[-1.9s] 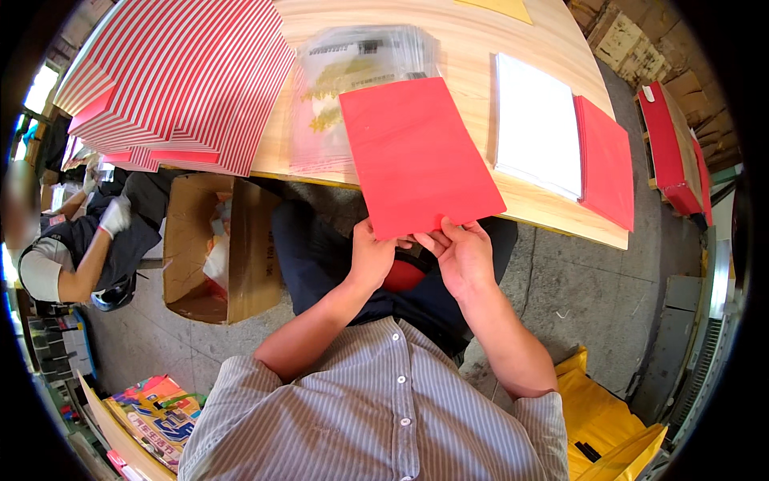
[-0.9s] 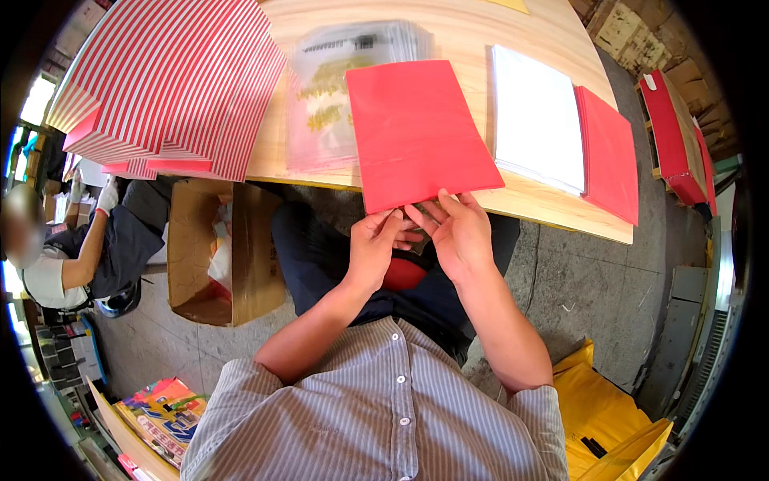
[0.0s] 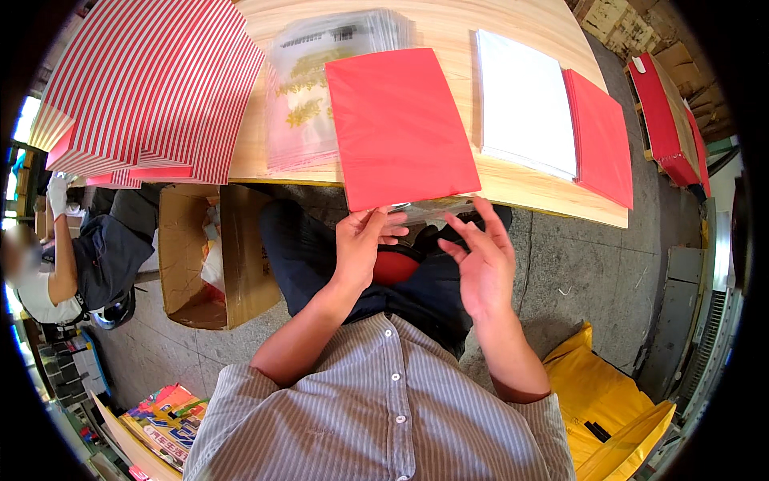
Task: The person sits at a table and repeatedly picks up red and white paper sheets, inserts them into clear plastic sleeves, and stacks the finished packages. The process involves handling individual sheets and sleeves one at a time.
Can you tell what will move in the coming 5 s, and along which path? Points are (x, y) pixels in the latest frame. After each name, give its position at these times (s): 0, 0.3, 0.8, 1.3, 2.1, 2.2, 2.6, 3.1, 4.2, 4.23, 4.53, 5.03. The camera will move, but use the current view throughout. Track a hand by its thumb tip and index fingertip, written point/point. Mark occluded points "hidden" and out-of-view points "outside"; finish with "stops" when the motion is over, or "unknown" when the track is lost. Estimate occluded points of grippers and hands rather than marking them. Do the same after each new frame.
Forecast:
left hand: (381, 205)/(394, 205) (381, 208)/(392, 208) (355, 198)/(374, 212) (447, 224)/(452, 213) (458, 209)/(464, 203) (457, 210)/(464, 202) (443, 235)/(452, 230) (218, 273)/(218, 273) (153, 274)/(148, 274) (153, 268)/(150, 266) (180, 247)/(170, 225) (361, 218)/(359, 201)
right hand: (470, 225)/(477, 196) (463, 214)/(464, 179) (460, 196)/(459, 186) (492, 211)/(474, 208) (473, 198)/(467, 199) (472, 196)/(466, 198) (473, 195)/(465, 200) (493, 196)/(486, 198) (480, 195)/(472, 198) (482, 196)/(474, 199) (499, 201)/(487, 206) (462, 209)/(458, 188)

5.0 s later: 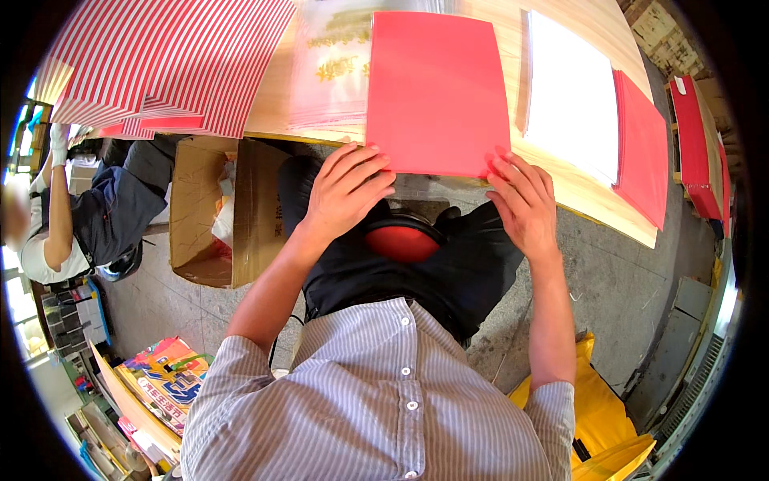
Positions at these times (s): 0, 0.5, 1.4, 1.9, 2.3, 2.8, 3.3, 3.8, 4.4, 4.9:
red paper pack in clear sleeve: (439, 90) (438, 91) (441, 92) (440, 91) (445, 87) (543, 76) (656, 159) (653, 157) (653, 150) (653, 150)
left hand: (386, 190)/(386, 171) (387, 163)/(386, 154) (354, 155)/(347, 141) (381, 171)/(399, 146) (373, 156)/(395, 139) (368, 194)/(368, 166) (349, 219)/(355, 203) unknown
right hand: (496, 196)/(495, 173) (497, 169)/(500, 166) (535, 164)/(542, 154) (497, 197)/(507, 174) (451, 166)/(431, 165) (575, 161)/(576, 150) (652, 201)/(651, 201) (655, 218)/(648, 215) (654, 237)/(661, 229) (482, 136)/(486, 114)

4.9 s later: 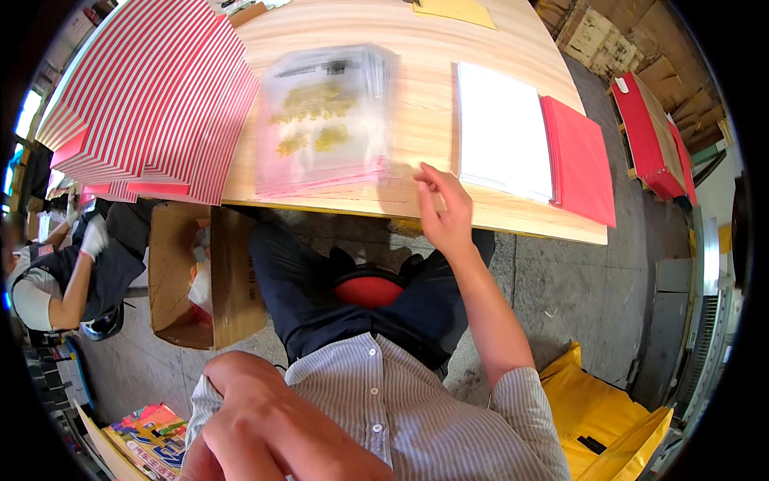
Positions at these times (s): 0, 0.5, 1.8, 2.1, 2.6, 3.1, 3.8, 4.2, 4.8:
left hand: outside (337, 211)/(328, 180) (374, 233)/(367, 203) (262, 216)/(244, 181) (69, 112)/(76, 74) (64, 108)/(74, 74) (67, 107)/(75, 73) (67, 107)/(76, 74) (64, 99)/(75, 73)
right hand: (421, 186)/(421, 166) (384, 183)/(375, 168) (399, 174)/(400, 154) (402, 173)/(405, 149) (400, 172)/(406, 149) unknown

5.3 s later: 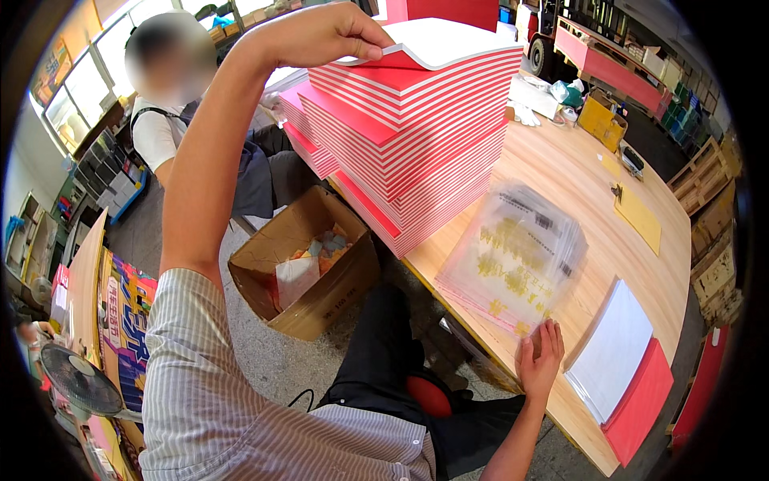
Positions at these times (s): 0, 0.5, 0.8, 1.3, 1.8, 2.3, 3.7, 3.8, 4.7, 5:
bunch of white paper sheets: (437, 40) (435, 40) (434, 40) (434, 41) (435, 41) (435, 41) (398, 23) (396, 25) (385, 28) (383, 23)
left hand: (378, 54)/(389, 54) (370, 61)/(386, 55) (371, 64)/(391, 55) (373, 67)/(396, 59) (374, 68)/(396, 60) (373, 69)/(396, 59) (362, 68)/(401, 65) (364, 67)/(402, 63) (379, 66)/(410, 62) (378, 71)/(404, 62)

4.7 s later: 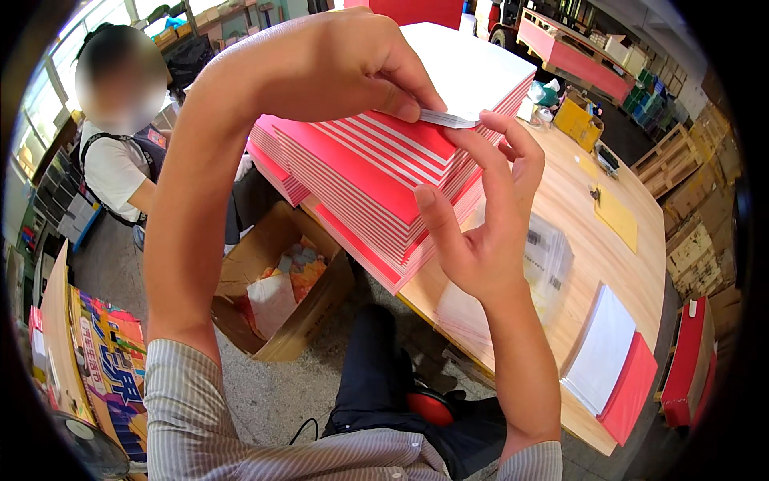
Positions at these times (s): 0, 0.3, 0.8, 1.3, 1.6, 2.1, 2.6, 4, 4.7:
bunch of white paper sheets: (445, 67) (441, 61) (446, 56) (463, 56) (463, 45) (637, 189) (568, 334) (538, 364) (500, 435)
clear plastic sleeve with gold print: (536, 279) (536, 279) (536, 279) (536, 279) (536, 279) (536, 279) (536, 279) (536, 279) (502, 297)
left hand: (400, 104)/(439, 99) (398, 112)/(430, 99) (392, 107)/(438, 91) (363, 85)/(395, 69) (355, 51)/(380, 31) unknown
right hand: (425, 190)/(456, 138) (412, 187)/(444, 138) (412, 181)/(439, 128) (412, 183)/(437, 130) (425, 190)/(456, 127) (646, 392)/(680, 346) (592, 369)/(597, 352) (563, 417)/(570, 402) (514, 478)/(517, 461)

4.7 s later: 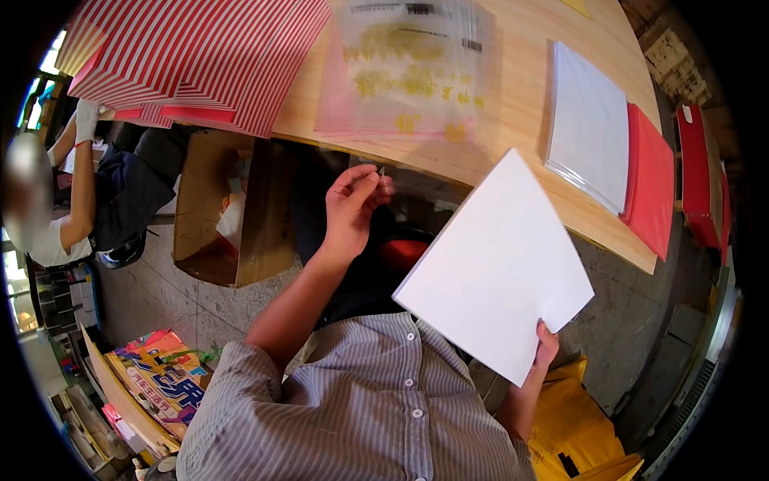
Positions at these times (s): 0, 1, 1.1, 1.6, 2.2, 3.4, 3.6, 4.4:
bunch of white paper sheets: (502, 265) (446, 282) (446, 281) (492, 260) (502, 266) stops
clear plastic sleeve with gold print: (406, 82) (413, 91) (414, 92) (420, 100) (426, 102) (412, 120) stops
left hand: (371, 179)/(373, 167) (388, 179)/(402, 186) (388, 180)/(403, 187) (396, 207)/(414, 207) (393, 181)/(419, 188) (397, 199)/(427, 205) stops
right hand: (539, 322)/(538, 296) (516, 319)/(516, 292) (516, 318)/(516, 291) (531, 316)/(539, 293) (537, 323)/(547, 300) (536, 328)/(546, 309) stops

